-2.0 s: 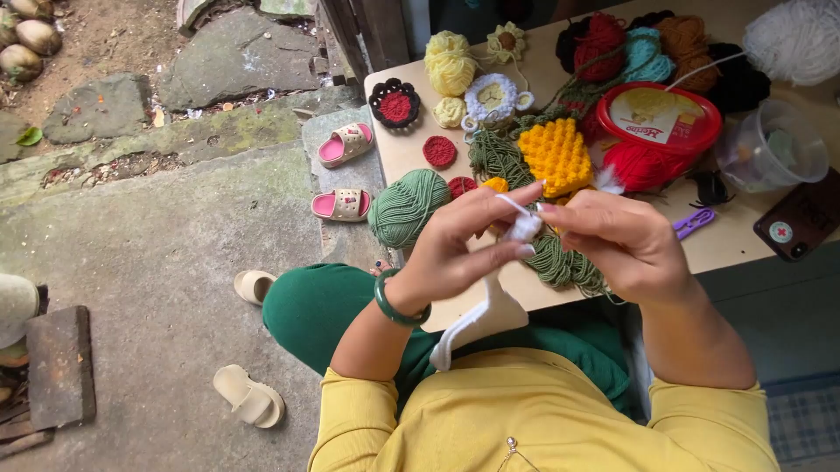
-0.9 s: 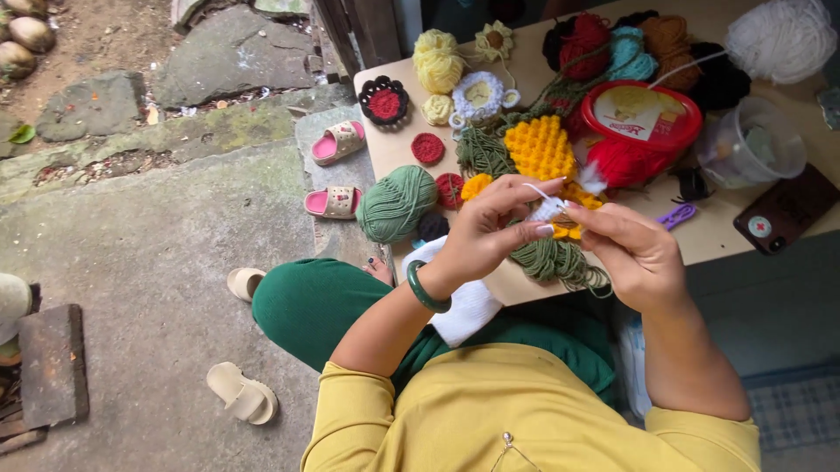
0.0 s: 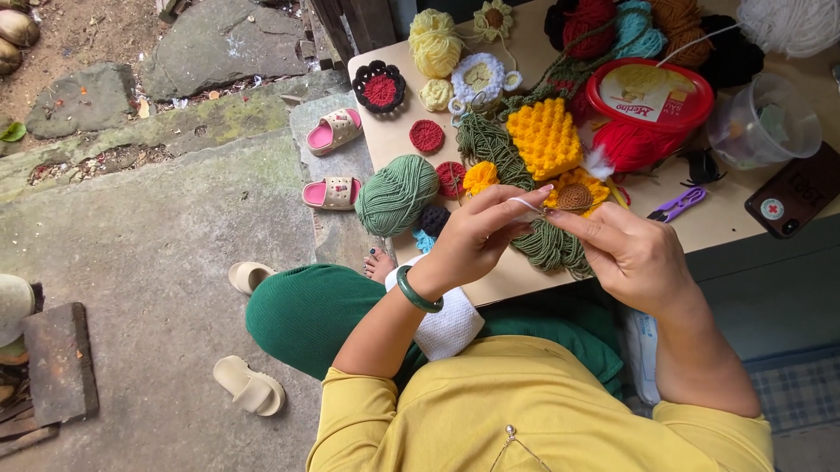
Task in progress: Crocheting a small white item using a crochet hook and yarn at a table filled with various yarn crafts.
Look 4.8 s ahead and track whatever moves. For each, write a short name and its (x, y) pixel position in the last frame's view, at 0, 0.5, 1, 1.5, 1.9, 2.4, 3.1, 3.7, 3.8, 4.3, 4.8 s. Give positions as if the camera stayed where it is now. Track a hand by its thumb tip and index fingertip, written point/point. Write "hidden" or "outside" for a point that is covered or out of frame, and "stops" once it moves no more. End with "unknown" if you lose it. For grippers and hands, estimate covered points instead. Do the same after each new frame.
yellow-handled crochet hook: (547, 214) (550, 211) (552, 209) (547, 211) (542, 207) (553, 219) (556, 227) (561, 238) (557, 234) (547, 234) (547, 231)
left hand: (533, 226)/(548, 195) (530, 217)/(551, 196) (540, 215)/(553, 189) (538, 219)/(532, 170) (530, 225)/(531, 182) (533, 223)/(553, 190) (523, 232)/(534, 193) (538, 244)/(551, 202) (540, 243)/(549, 201) (531, 236)/(545, 203) (523, 223)/(548, 208)
right hand: (584, 228)/(552, 212) (581, 230)/(550, 213) (561, 221)/(547, 195) (551, 216)/(545, 192) (570, 227)/(544, 207) (561, 225)/(551, 209) (562, 236)/(555, 222) (564, 242)/(552, 216) (563, 241)/(548, 217) (575, 251)/(548, 231) (572, 249)/(546, 232)

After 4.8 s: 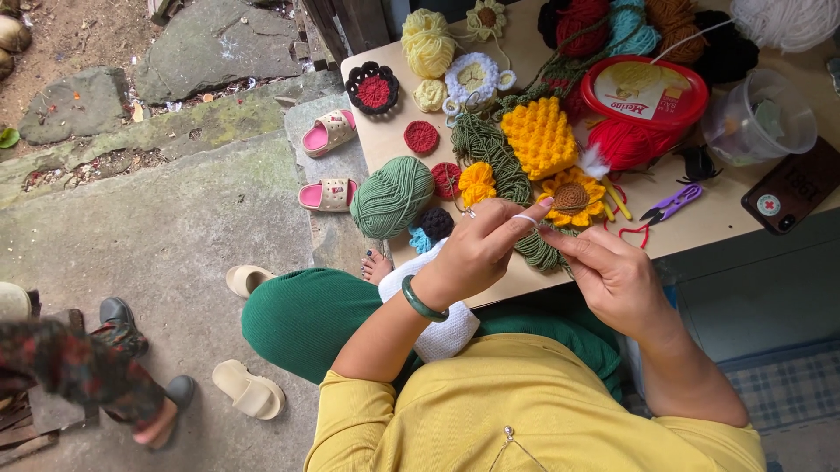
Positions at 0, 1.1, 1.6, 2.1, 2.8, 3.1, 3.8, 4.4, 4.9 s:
small white crochet piece: hidden (526, 215) (518, 227) (515, 231) (518, 229) (520, 228) (524, 239) (513, 230) (514, 231)
yellow-handled crochet hook: (543, 232) (546, 229) (538, 225) (553, 243) (555, 235) (558, 236) (566, 249) (542, 230) (542, 232)
left hand: (520, 224)/(544, 209) (531, 218)/(541, 190) (529, 241)/(532, 197) (529, 238)/(538, 206) (526, 244)/(533, 199) (525, 244)/(535, 199) (528, 252)/(545, 215) (519, 239)/(530, 194) (522, 236)/(538, 200)
right hand: (569, 249)/(543, 233) (551, 237)/(540, 212) (551, 237)/(535, 220) (559, 248)/(540, 220) (559, 238)/(561, 214) (566, 238)/(570, 215) (571, 250)/(556, 226) (559, 243)/(537, 225) (568, 249)/(541, 232)

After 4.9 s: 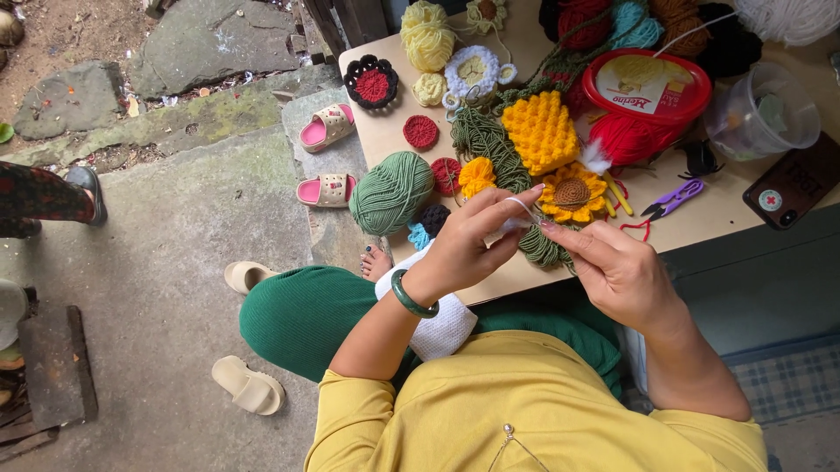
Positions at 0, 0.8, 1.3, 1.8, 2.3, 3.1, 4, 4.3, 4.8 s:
yellow-handled crochet hook: (543, 227) (543, 220) (544, 220) (548, 227) (548, 224) (535, 210) (536, 213) (546, 221) (550, 227)
left hand: (524, 230)/(540, 194) (525, 221)/(550, 199) (524, 222)/(538, 190) (528, 229)/(539, 185) (526, 229)/(544, 198) (523, 219)/(533, 190) (523, 224)/(525, 178) (529, 224)/(538, 186) (538, 228)/(541, 188)
right hand: (570, 243)/(543, 226) (564, 240)/(541, 224) (560, 238)/(539, 216) (565, 241)/(541, 224) (574, 240)/(547, 224) (557, 235)/(537, 216) (554, 240)/(536, 218) (556, 237)/(543, 210) (554, 233)/(548, 207)

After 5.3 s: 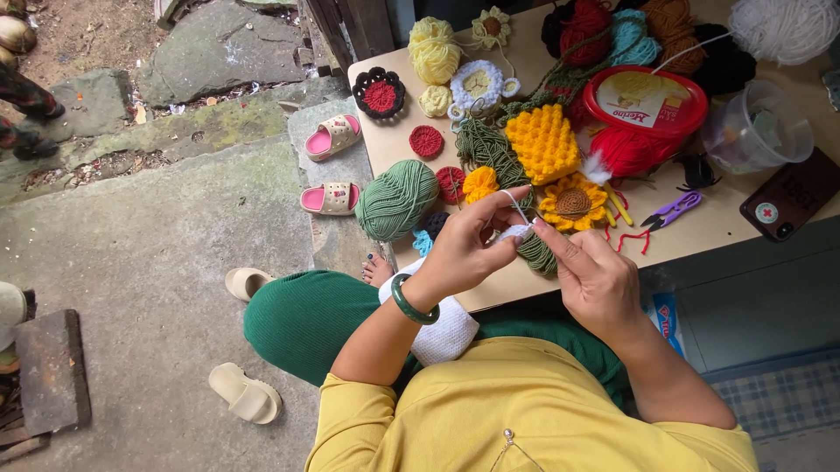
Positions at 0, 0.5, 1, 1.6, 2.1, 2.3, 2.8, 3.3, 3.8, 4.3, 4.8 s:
small white crochet piece: (516, 233) (521, 239) (519, 234) (517, 244) (525, 237) (531, 240) (535, 236) (534, 231) (534, 223) stops
yellow-handled crochet hook: (534, 227) (551, 246) (555, 241) (562, 265) (558, 247) (560, 245) (556, 237) (556, 234) (565, 231) (560, 230) (553, 229)
left hand: (523, 242)/(528, 193) (527, 244)/(543, 217) (524, 245)/(532, 195) (518, 253)/(538, 220) (539, 253)/(546, 204) (536, 246)/(548, 191) (527, 234)/(540, 182) (533, 237)/(516, 154) (540, 234)/(537, 160) (535, 231)/(542, 179) (530, 228)/(540, 181)
right hand: (562, 249)/(538, 224) (557, 247)/(543, 225) (557, 244)/(559, 225) (570, 267)/(558, 254) (564, 254)/(549, 229) (569, 255)/(554, 231) (567, 252)/(552, 227) (559, 244)/(547, 216) (571, 239)/(560, 214) (575, 244)/(560, 226) (582, 245)/(554, 226)

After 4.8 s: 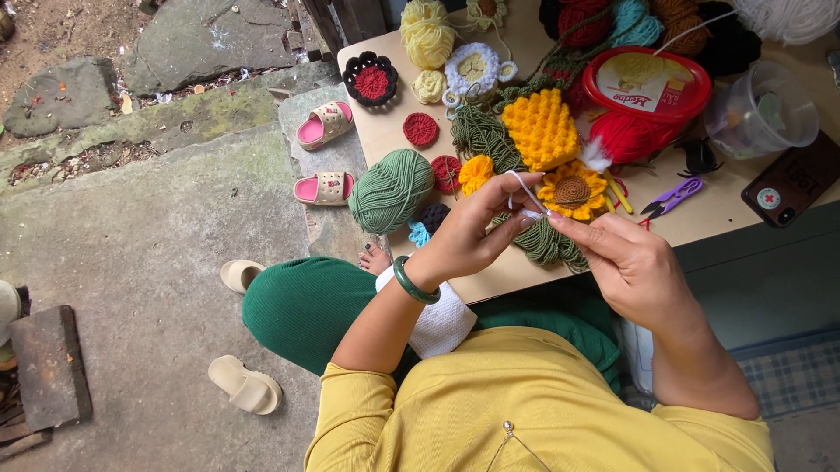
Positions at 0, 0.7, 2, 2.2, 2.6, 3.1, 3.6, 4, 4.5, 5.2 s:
left hand: (529, 220)/(539, 171) (529, 218)/(543, 173) (533, 212)/(530, 166) (534, 212)/(532, 166) (531, 211)/(529, 167) (532, 222)/(529, 178) (533, 220)/(531, 184) (530, 222)/(528, 181) (540, 221)/(538, 189) (522, 238)/(513, 175)
right hand: (582, 236)/(553, 217) (574, 236)/(548, 218) (561, 231)/(550, 205) (560, 232)/(552, 205) (559, 235)/(552, 207) (561, 243)/(550, 219) stops

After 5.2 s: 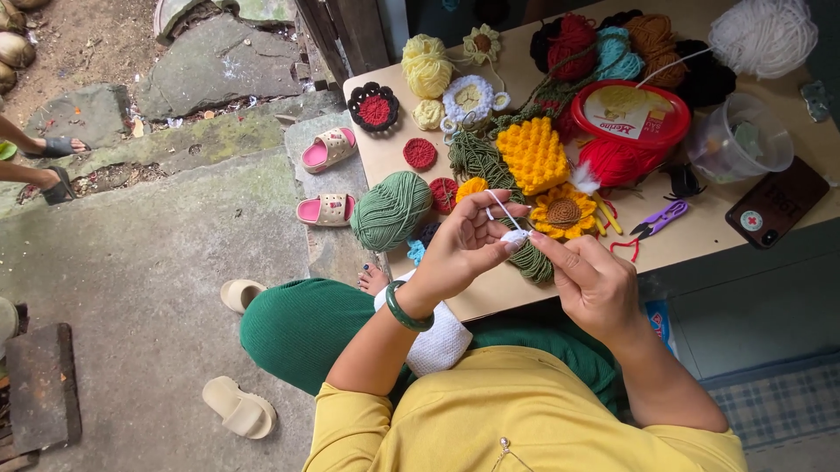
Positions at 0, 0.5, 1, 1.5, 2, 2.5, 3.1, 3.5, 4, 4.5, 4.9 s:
small white crochet piece: (514, 239) (522, 240) (520, 242) (513, 249) (509, 258) (515, 242) (512, 244) (494, 246) (497, 239) (509, 232) (510, 239)
yellow-handled crochet hook: (533, 237) (543, 251) (550, 246) (545, 253) (551, 274) (543, 246) (532, 246) (528, 244) (520, 231) (527, 234) (530, 246)
left hand: (517, 254)/(507, 195) (518, 248)/(523, 207) (521, 252)/(521, 206) (512, 256)/(523, 223) (506, 261)/(522, 243) (522, 256)/(527, 216) (518, 248)/(526, 228) (513, 244)/(524, 231) (511, 238)/(521, 228) (516, 238)/(523, 226) (515, 240)/(517, 214)
right hand: (558, 255)/(535, 237) (551, 263)/(536, 243) (554, 252)/(567, 226) (551, 261)/(548, 252) (560, 276)/(550, 270) (552, 254)/(533, 235) (568, 263)/(533, 246) (565, 263)/(532, 244) (545, 257)/(523, 236) (536, 256)/(526, 230) (535, 252)/(529, 236)

